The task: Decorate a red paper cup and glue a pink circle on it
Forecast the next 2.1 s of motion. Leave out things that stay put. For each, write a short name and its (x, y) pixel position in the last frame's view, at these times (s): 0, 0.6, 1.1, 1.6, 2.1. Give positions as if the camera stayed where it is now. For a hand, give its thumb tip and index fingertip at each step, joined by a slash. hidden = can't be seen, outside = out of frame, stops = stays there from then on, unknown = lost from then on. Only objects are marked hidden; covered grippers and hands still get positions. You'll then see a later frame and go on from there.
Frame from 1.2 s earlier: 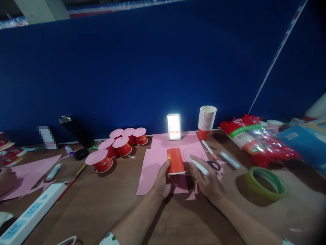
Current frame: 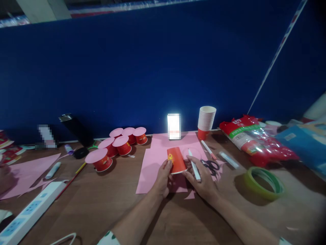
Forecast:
white marker pen: (194, 165) (196, 164) (196, 163) (195, 167) (192, 172)
right hand: (185, 170)/(187, 157) (191, 163)/(188, 156) (192, 162)/(189, 156) (190, 167)/(187, 160) (190, 173)/(184, 165)

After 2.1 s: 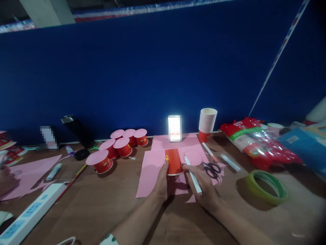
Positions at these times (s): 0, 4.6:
white marker pen: (193, 175) (201, 178)
right hand: (191, 177)/(185, 168) (194, 175)/(192, 173)

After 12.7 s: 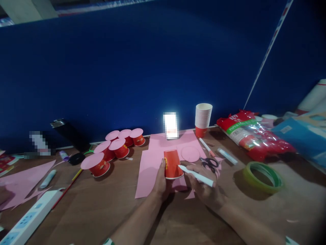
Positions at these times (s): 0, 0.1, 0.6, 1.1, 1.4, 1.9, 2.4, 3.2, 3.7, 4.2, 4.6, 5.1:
right hand: (190, 174)/(186, 170) (190, 174)/(186, 170) (190, 176)/(186, 172) (190, 174)/(186, 170) (191, 174)/(186, 171) (191, 176)/(187, 176) stops

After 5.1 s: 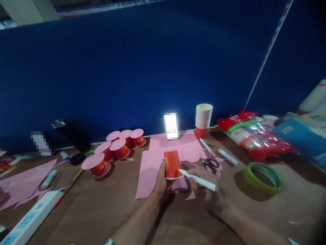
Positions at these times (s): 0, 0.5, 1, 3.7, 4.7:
right hand: (193, 177)/(188, 176) (192, 177)/(187, 175) (192, 177)/(187, 177) (192, 180)/(182, 174) (193, 181)/(183, 172)

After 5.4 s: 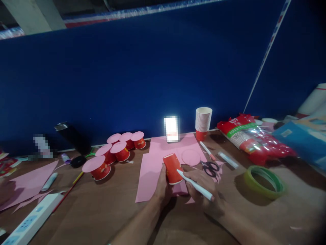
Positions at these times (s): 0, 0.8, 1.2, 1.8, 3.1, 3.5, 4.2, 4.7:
right hand: (195, 183)/(184, 176) (193, 179)/(185, 174) (191, 183)/(182, 176) (191, 184)/(180, 174) (191, 180)/(183, 175) (191, 180)/(183, 175) (194, 184)/(181, 175) (194, 181)/(189, 181)

